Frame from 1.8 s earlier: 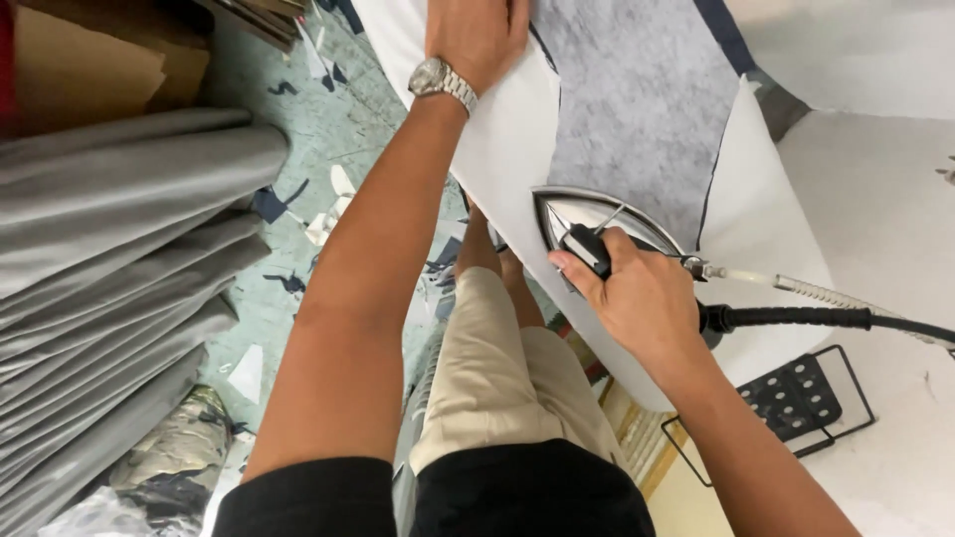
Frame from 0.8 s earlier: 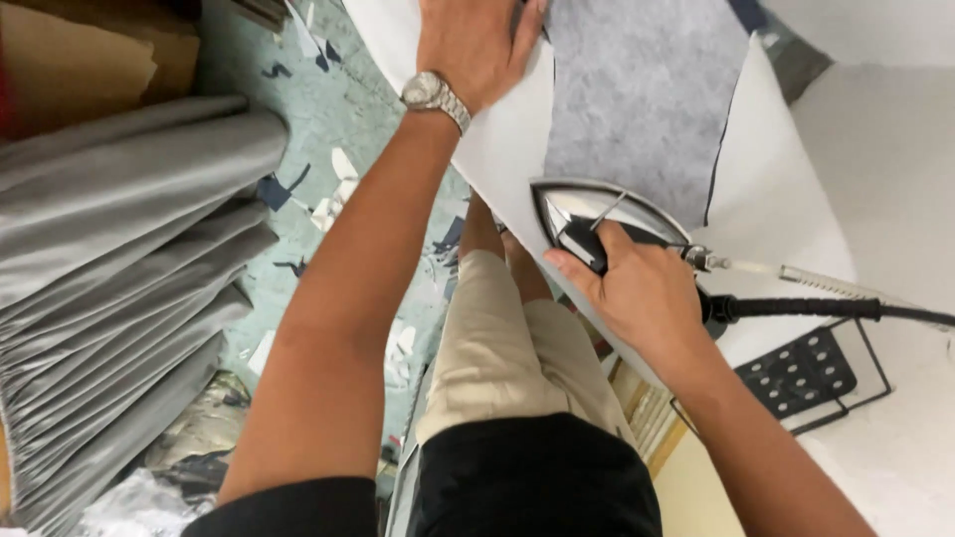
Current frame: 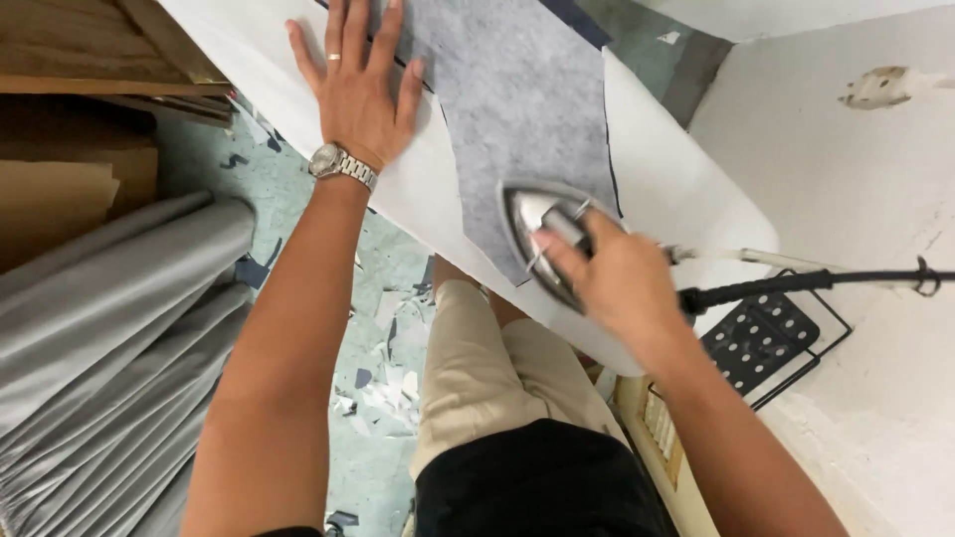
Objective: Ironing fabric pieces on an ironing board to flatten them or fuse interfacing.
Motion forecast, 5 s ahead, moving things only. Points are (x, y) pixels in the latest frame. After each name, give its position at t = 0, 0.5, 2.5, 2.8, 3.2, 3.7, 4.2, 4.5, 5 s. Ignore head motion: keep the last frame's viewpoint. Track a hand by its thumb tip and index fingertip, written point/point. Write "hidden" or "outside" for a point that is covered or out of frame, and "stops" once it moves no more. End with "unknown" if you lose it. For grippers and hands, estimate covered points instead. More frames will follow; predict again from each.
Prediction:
steam iron with black handle: (579, 251) (598, 133) (518, 168) (526, 214) (505, 123) (550, 159) (565, 110) (573, 134) (532, 72)
left hand: (417, 60)/outside (515, 64)/outside unknown
right hand: (542, 235)/(576, 230) (600, 68)/(638, 133) (462, 163)/(521, 183) (460, 219)/(514, 211) (451, 100)/(513, 131) (516, 147)/(555, 165) (514, 105)/(567, 133) (522, 113)/(576, 140) (480, 42)/(540, 83)

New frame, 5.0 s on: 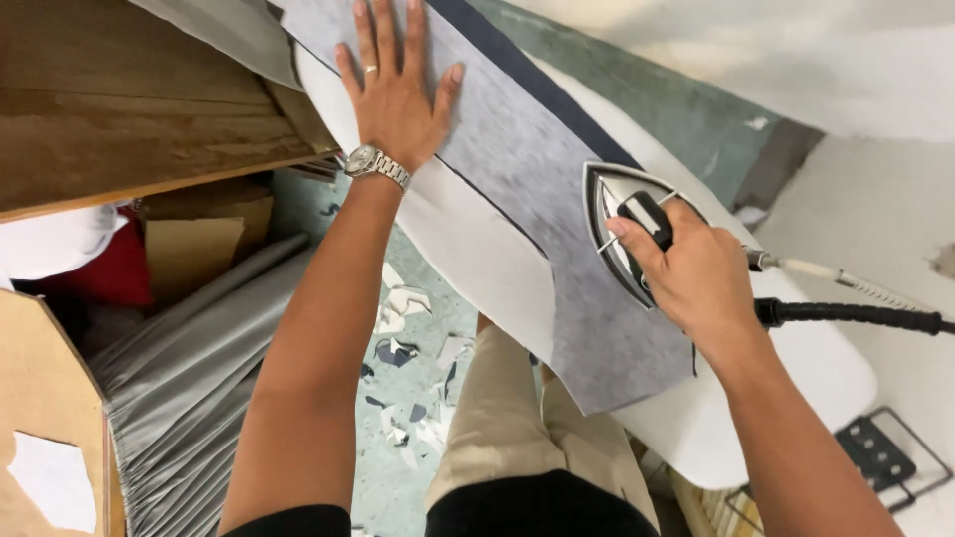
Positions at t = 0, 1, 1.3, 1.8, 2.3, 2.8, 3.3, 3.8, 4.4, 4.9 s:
steam iron with black handle: (657, 239) (494, 113) (498, 128) (496, 127) (541, 214) (837, 502) (706, 380) (459, 106) (479, 99) (483, 108)
navy fabric piece with gray interfacing: (507, 157) (507, 157) (507, 157) (507, 157) (507, 157) (554, 176) (596, 247) stops
left hand: (463, 64)/outside outside outside outside (425, 28)/outside (642, 379)/(679, 331) (543, 243)/(538, 193) (413, 118)/(371, 64) (417, 121)/(374, 62) (400, 118)/(373, 58)
right hand: (615, 217)/(659, 241) (442, 115)/(509, 127) (436, 129)/(508, 135) (431, 124)/(504, 128) (472, 225)/(535, 204) (860, 474)/(867, 524) (685, 374)/(707, 387) (412, 76)/(481, 99) (437, 87)/(495, 103) (443, 96)/(501, 116)

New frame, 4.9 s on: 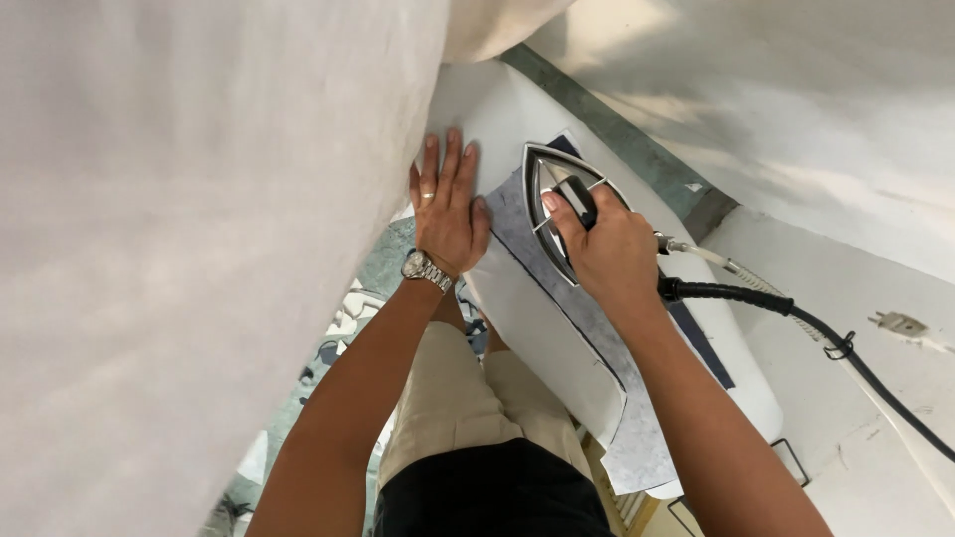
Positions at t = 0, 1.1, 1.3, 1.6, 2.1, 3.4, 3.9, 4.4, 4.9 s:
steam iron with black handle: (577, 216) (582, 211) (577, 211) (579, 198) (625, 227) (582, 243) (562, 237) (536, 249) (561, 237)
left hand: (481, 196)/(473, 144) (478, 194)/(465, 144) (482, 193)/(465, 143) (479, 193)/(463, 144) (477, 194)/(460, 143) (483, 196)/(467, 147) (440, 160)/(449, 118) (450, 108)/(446, 91) (469, 103)/(457, 82)
right hand: (547, 201)/(586, 222) (539, 194)/(577, 221) (539, 190)/(577, 215) (536, 169)/(572, 194) (608, 189)/(617, 219) (552, 218)/(586, 245) (527, 223)/(552, 241) (480, 247)/(529, 241) (523, 229)/(571, 231)

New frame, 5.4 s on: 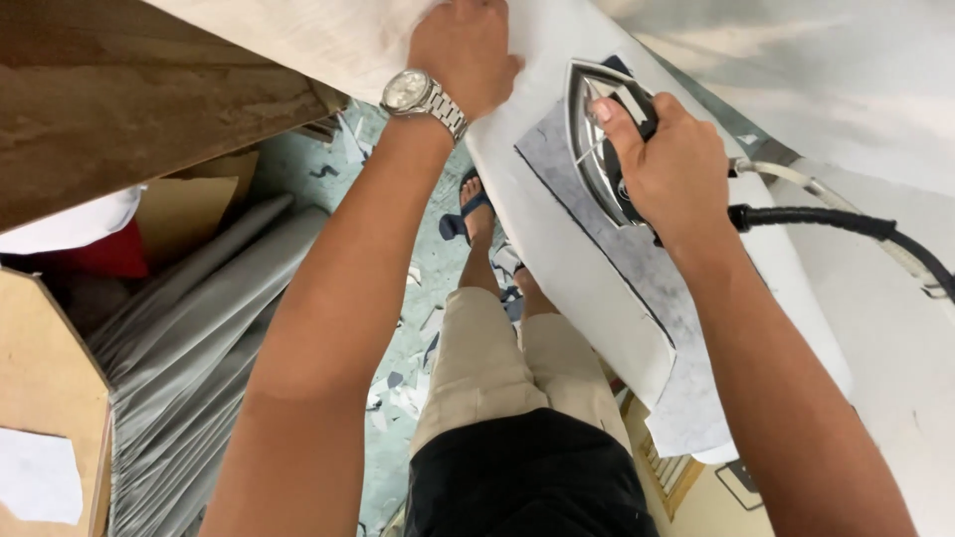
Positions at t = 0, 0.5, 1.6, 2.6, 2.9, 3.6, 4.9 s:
steam iron with black handle: (621, 146) (633, 154) (596, 191) (695, 311) (729, 332) (688, 301) (655, 291)
left hand: (517, 55)/(493, 30) (509, 86)/(491, 22) (490, 47)/(479, 15) (584, 180)/(605, 115) (585, 191)/(601, 133) (595, 184)/(601, 132) (595, 139)/(596, 122)
right hand: (603, 111)/(652, 150) (613, 116)/(658, 157) (541, 189)/(582, 183) (641, 309)/(668, 320) (692, 324)/(709, 336) (634, 292)/(654, 299) (597, 281)/(625, 286)

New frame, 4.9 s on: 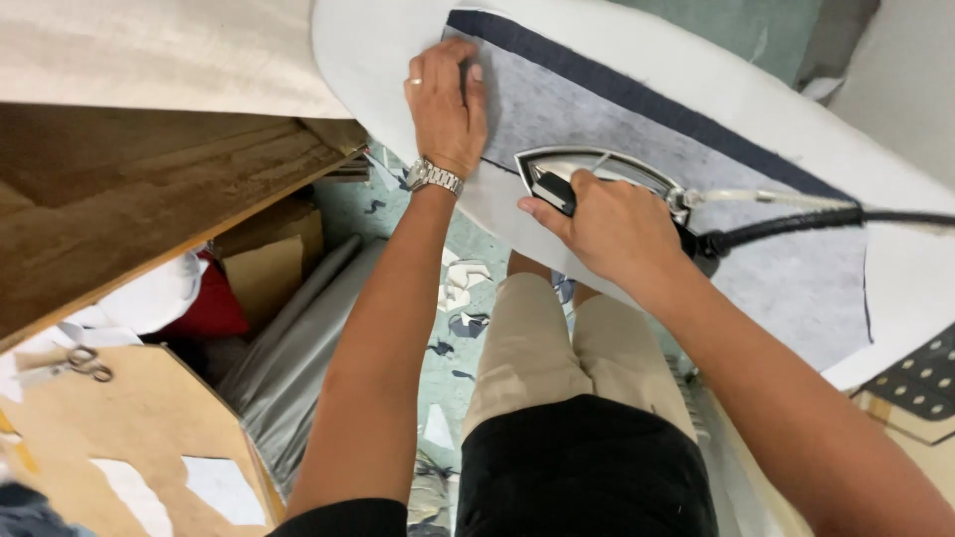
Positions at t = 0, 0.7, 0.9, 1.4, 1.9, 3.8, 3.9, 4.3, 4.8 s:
steam iron with black handle: (604, 197) (705, 226) (711, 213) (747, 221) (786, 257) (717, 238) (721, 230) (723, 235) (708, 214)
left hand: (464, 71)/(469, 53) (540, 105)/(495, 45) (546, 102)/(481, 48) (536, 103)/(478, 45) (493, 78)/(435, 22) unknown
right hand: (523, 211)/(581, 204) (653, 238)/(706, 246) (670, 226)/(719, 228) (712, 227)/(747, 238) (771, 255)/(799, 260) (678, 256)/(726, 241) (677, 256)/(722, 229) (675, 259)/(722, 252) (662, 235)/(709, 233)

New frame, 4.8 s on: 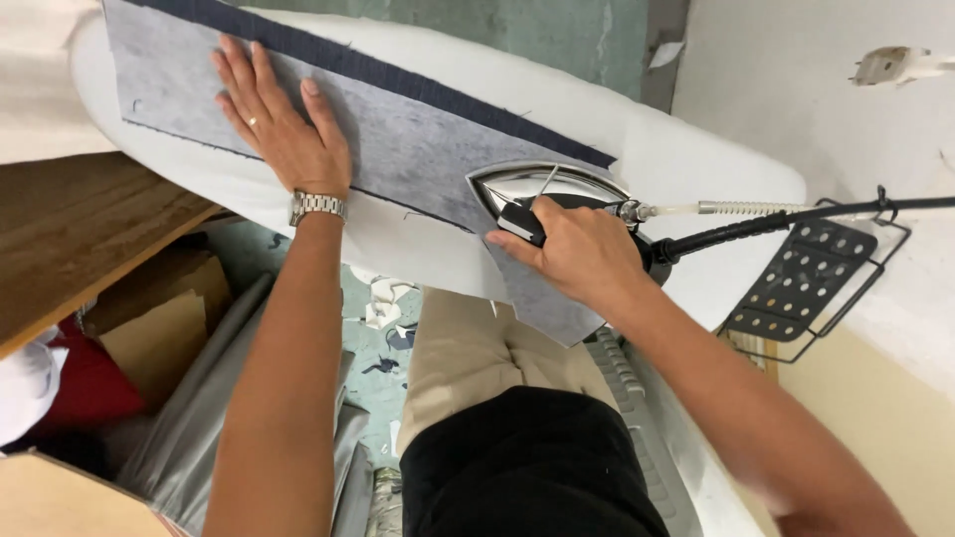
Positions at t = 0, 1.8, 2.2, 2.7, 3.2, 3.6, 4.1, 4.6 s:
steam iron with black handle: (555, 209) (608, 292) (794, 344) (775, 290) (775, 290) (775, 290) (775, 290) (782, 282)
navy fabric piece with gray interfacing: (410, 149) (410, 149) (410, 149) (410, 149) (445, 167) (449, 182) (497, 264) (529, 263)
left hand: (302, 88)/(251, 45) (394, 116)/(331, 64) (529, 213)/(500, 148) (319, 114)/(293, 43) (248, 91)/(229, 74) (177, 82)/(177, 66) (187, 182)/(207, 163) (479, 268)/(470, 212)
right hand: (496, 244)/(549, 231) (559, 334)/(596, 305) (846, 310)/(819, 345) unknown

